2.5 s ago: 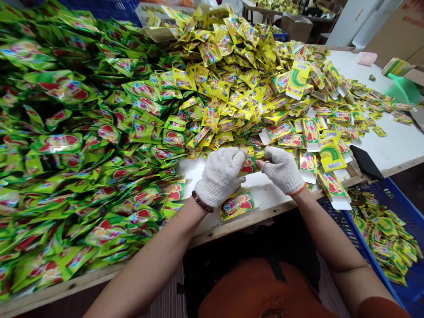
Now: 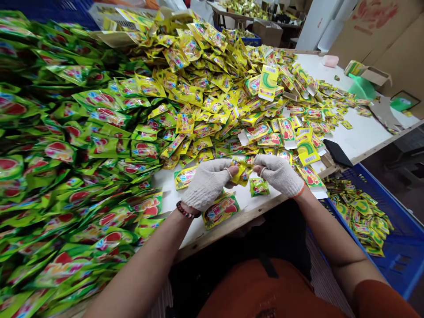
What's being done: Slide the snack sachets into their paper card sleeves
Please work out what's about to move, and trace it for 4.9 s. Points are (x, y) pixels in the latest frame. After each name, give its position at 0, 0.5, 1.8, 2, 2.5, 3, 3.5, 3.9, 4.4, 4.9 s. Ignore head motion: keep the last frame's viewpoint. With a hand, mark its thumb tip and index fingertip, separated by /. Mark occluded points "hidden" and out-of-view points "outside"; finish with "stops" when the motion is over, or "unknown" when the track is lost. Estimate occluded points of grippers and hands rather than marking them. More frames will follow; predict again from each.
watermelon-print card sleeve: (255, 133) (255, 133) (261, 132) (255, 140) (233, 172) (232, 169) (235, 180) (234, 178) (238, 181) (230, 183)
small yellow-green snack sachets: (241, 171) (232, 161) (280, 163) (283, 162) (257, 180) (262, 176) (261, 168) (255, 171) (255, 174) hidden
left hand: (242, 167)/(239, 175) (232, 160)/(230, 154) (258, 143)/(259, 138) (252, 139)/(254, 135) (235, 158)/(241, 167) (232, 183)/(225, 172) (236, 187)/(233, 171) (234, 185)/(232, 170) (238, 186)/(236, 170) (227, 190)/(230, 173)
right hand: (254, 171)/(254, 176) (263, 191)/(266, 185) (275, 154)/(271, 157) (275, 156)/(272, 155) (252, 183)/(246, 180) (259, 183)/(255, 180) (254, 168)/(259, 169) (251, 172)/(248, 174) (255, 174)/(264, 180) (237, 193)/(230, 196)

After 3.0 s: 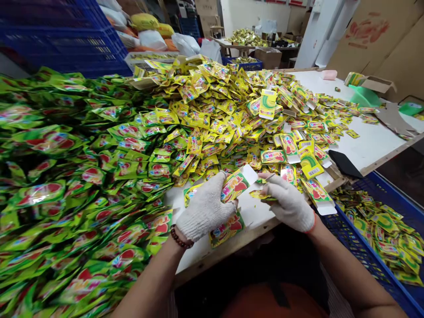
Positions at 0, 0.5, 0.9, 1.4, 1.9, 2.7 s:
watermelon-print card sleeve: (237, 185) (239, 196) (239, 193) (242, 196) (235, 199) (191, 193)
left hand: (236, 198)/(230, 187) (240, 202)/(237, 186) (239, 200)/(236, 186) (243, 201)/(240, 186) (232, 205)/(235, 188) (228, 165)/(229, 167)
right hand: (262, 198)/(258, 195) (257, 183)/(262, 183) (254, 187)/(252, 189) (258, 189)/(267, 194) (240, 210)/(235, 212) (255, 166)/(249, 164)

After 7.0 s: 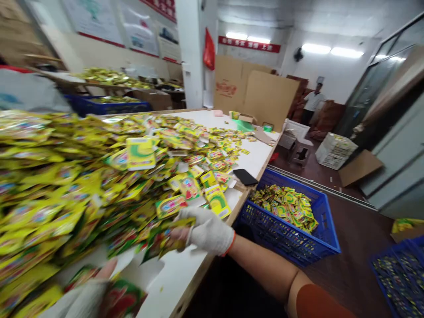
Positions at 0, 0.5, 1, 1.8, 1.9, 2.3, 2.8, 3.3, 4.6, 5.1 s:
watermelon-print card sleeve: (156, 263) outside (108, 317) (100, 317) outside outside outside stops
watermelon-print card sleeve: (171, 206) (171, 206) (171, 206) (171, 206) (171, 206) (171, 206) (171, 206) (171, 206) (139, 255) (114, 292)
small yellow-green snack sachets: (169, 237) (148, 262) (146, 282) hidden hidden hidden hidden hidden hidden hidden
small yellow-green snack sachets: hidden hidden hidden hidden hidden (149, 243) (152, 232) (116, 280) (180, 230) (149, 257)
right hand: (159, 245)/(168, 233) (142, 258)/(145, 251) (139, 276)/(142, 278) (138, 293)/(132, 296) outside (149, 243)/(141, 245) (150, 224)/(148, 225) (118, 263)/(133, 265) (177, 221)/(180, 215) (135, 263)/(136, 264)

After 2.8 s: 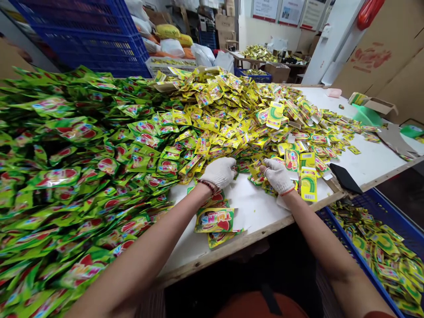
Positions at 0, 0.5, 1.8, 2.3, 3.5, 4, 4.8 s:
watermelon-print card sleeve: (276, 164) (276, 164) (254, 180) (242, 190) (237, 187) (216, 184) (207, 190)
small yellow-green snack sachets: (258, 172) (244, 185) (280, 183) (263, 186) hidden hidden hidden
small yellow-green snack sachets: hidden hidden hidden hidden hidden (256, 178) (261, 171)
left hand: (234, 172)/(233, 170) (243, 179)/(240, 187) (250, 191)/(249, 173) (240, 200)/(240, 185) (231, 196)/(230, 182) (226, 186)/(221, 175) (248, 168)/(242, 166)
right hand: (260, 167)/(258, 166) (246, 177)/(250, 184) (283, 176)/(281, 173) (258, 185)/(255, 185) (246, 193)/(239, 187) (257, 162)/(254, 162) (263, 166)/(260, 166)

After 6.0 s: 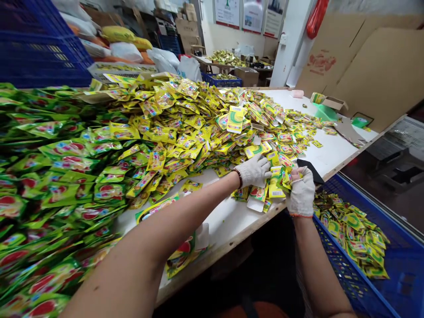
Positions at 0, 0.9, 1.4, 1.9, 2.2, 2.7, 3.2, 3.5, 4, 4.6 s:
watermelon-print card sleeve: (261, 176) (265, 183) (233, 198) (227, 200) (224, 201) (227, 206) (199, 198) (162, 210) stops
small yellow-green snack sachets: (288, 177) (283, 179) (251, 191) (237, 194) (239, 196) hidden hidden hidden hidden hidden
small yellow-green snack sachets: hidden hidden hidden hidden hidden hidden hidden (240, 194) (234, 185) (225, 199)
left hand: (264, 176)/(268, 175) (257, 191)/(262, 178) (233, 205)/(229, 191) (223, 209)/(221, 196) (221, 209)/(220, 195) (224, 208)/(222, 194) (199, 206)/(195, 191) (214, 194)/(216, 189) (222, 184)/(225, 185) (223, 198)/(229, 199)
right hand: (294, 168)/(296, 173) (284, 173)/(286, 176) (249, 188)/(250, 185) (233, 190)/(235, 195) (236, 201)/(237, 197) (224, 211)/(223, 207) (224, 203)/(220, 197) (248, 186)/(251, 179) (238, 188)/(244, 180) (229, 196)/(230, 195)

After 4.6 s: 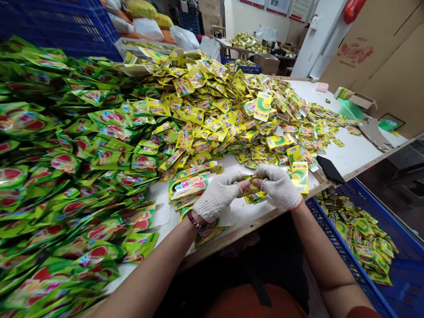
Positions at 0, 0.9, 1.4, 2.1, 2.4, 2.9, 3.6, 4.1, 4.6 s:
watermelon-print card sleeve: hidden (284, 183) (268, 172) (249, 191) (253, 191) (254, 191) (210, 181) (192, 184) (192, 184)
small yellow-green snack sachets: (250, 184) (310, 171) (284, 187) (259, 186) (263, 189) hidden hidden hidden hidden
small green snack sachet: (255, 197) (255, 197) (255, 197) (255, 197) (255, 197) (255, 197) (255, 197) (263, 185) (273, 182)
left hand: (251, 182)/(253, 184) (287, 184)/(281, 173) (271, 188)/(262, 157) (246, 200)/(246, 182) (249, 202)/(247, 182) (249, 200)/(247, 181) (227, 190)/(224, 175) (263, 184)/(255, 186) (249, 172)/(246, 181)
right hand: (254, 181)/(253, 180) (311, 170)/(309, 159) (279, 183)/(273, 178) (260, 181)/(261, 188) (261, 183)/(257, 183) (262, 188)/(263, 186) (263, 179)/(262, 177) (258, 186)/(263, 183) (273, 177)/(272, 179)

